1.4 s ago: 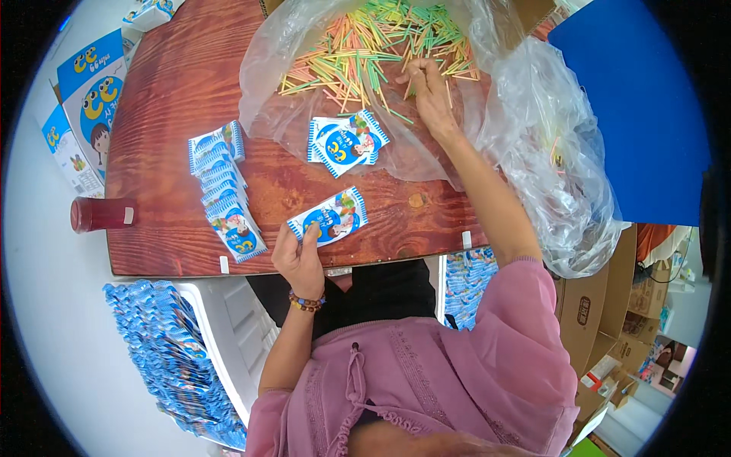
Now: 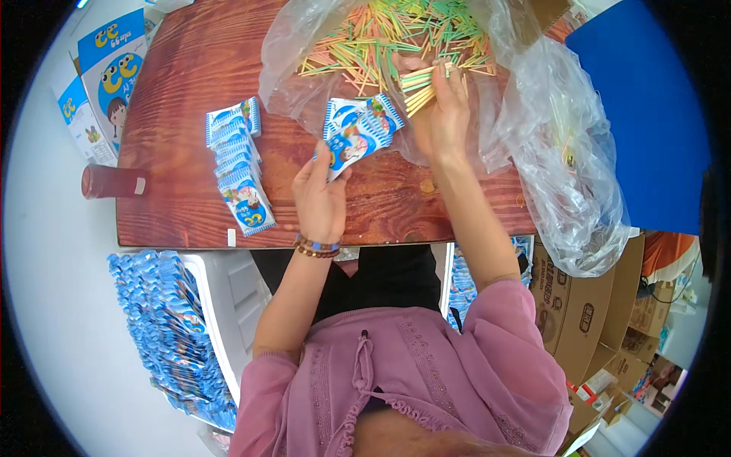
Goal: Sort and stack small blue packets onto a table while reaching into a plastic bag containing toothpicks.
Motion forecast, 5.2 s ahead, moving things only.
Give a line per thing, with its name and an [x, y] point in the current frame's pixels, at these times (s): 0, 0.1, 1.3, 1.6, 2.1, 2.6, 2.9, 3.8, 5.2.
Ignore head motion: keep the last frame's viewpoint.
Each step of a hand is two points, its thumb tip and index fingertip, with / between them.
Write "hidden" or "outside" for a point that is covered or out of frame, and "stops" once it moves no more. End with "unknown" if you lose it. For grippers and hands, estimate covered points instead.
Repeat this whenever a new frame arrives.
blue and white packet: [361, 136] [362, 139] [345, 143] [337, 144] [344, 167] [306, 190] [249, 215] stops
bunch of colorful sticks: [420, 88] [410, 99] hidden hidden hidden hidden hidden hidden hidden
blue and white packet: [355, 114] [355, 114] [355, 114] [355, 114] [355, 114] [355, 114] [355, 114] [363, 121] [343, 152]
left hand: [319, 149]/[336, 149] [324, 148]/[341, 147] [316, 149]/[335, 138] [317, 151]/[336, 136] [346, 171]/[329, 139] [315, 193]/[316, 187] [260, 232]/[239, 220] [287, 217]/[261, 202] [330, 141]/[332, 146]
right hand: [440, 66]/[420, 61] [433, 75]/[419, 71] [386, 123]/[367, 104] [365, 147]/[364, 140] [365, 148]/[361, 150] [323, 170]/[323, 173] [262, 199]/[272, 195] [387, 104]/[387, 93] [370, 131]/[365, 129]

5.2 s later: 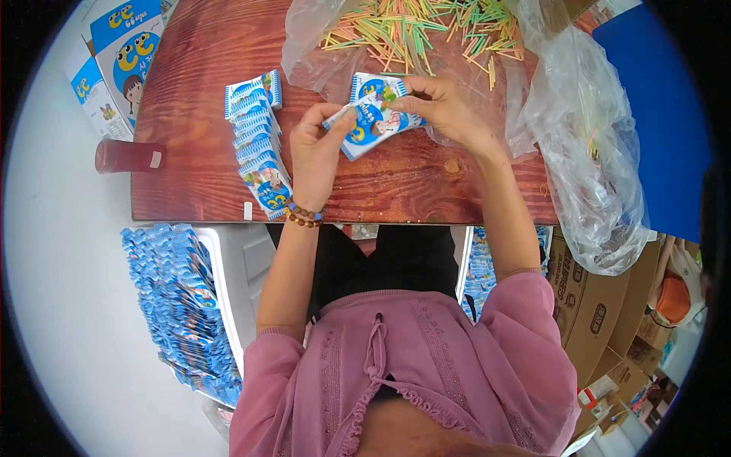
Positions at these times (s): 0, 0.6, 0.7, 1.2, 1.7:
blue and white packet: [368, 123] [361, 133] [362, 134] [360, 142] [376, 146]
left hand: [354, 114]/[356, 119] [349, 129]/[352, 123] [347, 130]/[351, 124] [332, 131]/[347, 128] [345, 136]/[361, 137]
right hand: [396, 106]/[390, 104] [386, 130]/[385, 131] [386, 131]/[389, 134] [411, 136]/[391, 124] [385, 161]/[369, 147]

